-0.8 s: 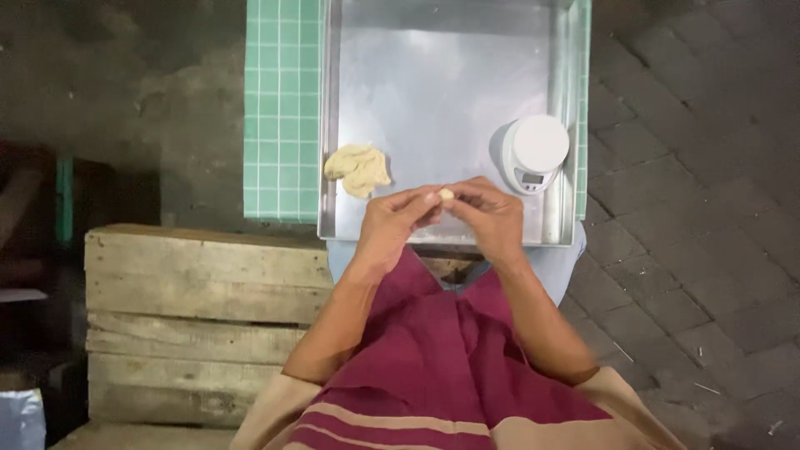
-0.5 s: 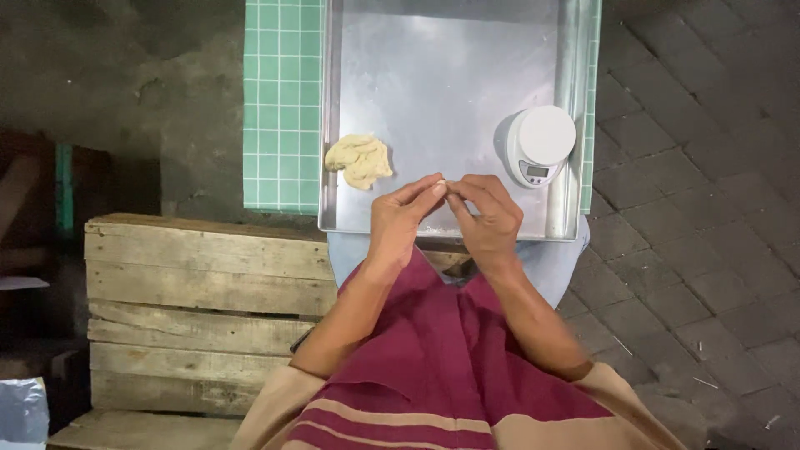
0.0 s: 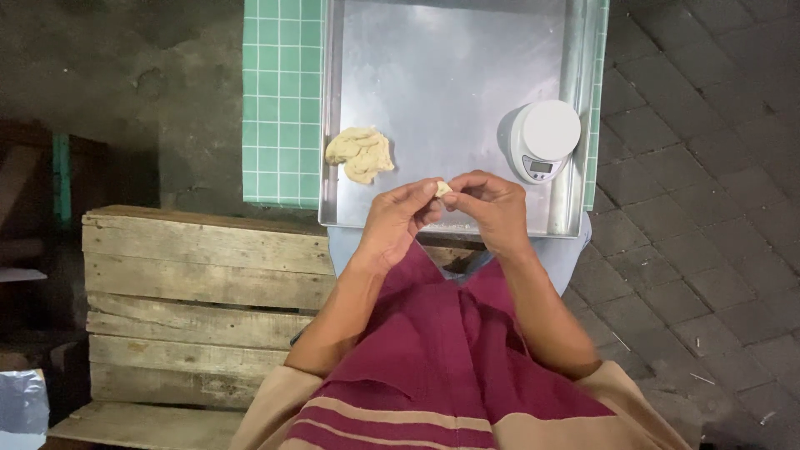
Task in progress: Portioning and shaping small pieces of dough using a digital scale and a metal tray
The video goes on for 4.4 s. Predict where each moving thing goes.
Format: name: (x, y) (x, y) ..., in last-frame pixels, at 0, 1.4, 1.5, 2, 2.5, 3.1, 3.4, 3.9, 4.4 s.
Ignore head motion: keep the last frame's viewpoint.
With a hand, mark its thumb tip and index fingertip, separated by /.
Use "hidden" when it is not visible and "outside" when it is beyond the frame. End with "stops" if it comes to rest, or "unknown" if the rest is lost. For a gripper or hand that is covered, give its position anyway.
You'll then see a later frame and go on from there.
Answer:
small piece of dough: (442, 189) (454, 193) (451, 197) hidden hidden hidden hidden hidden (459, 172)
left hand: (433, 187)/(437, 182) (442, 189)/(443, 181) (444, 190)/(446, 186) (445, 199)/(448, 194) (449, 198)/(460, 182) (454, 172)/(494, 174) (460, 172)/(473, 165) (469, 176)/(472, 138) (411, 129)/(364, 84)
right hand: (445, 196)/(452, 181) (454, 198)/(454, 189) (458, 202)/(458, 194) (439, 205)/(450, 186) (447, 211)/(454, 198) (470, 223)/(483, 129) (469, 231)/(496, 143) (503, 172)/(506, 124) (464, 152)/(455, 134)

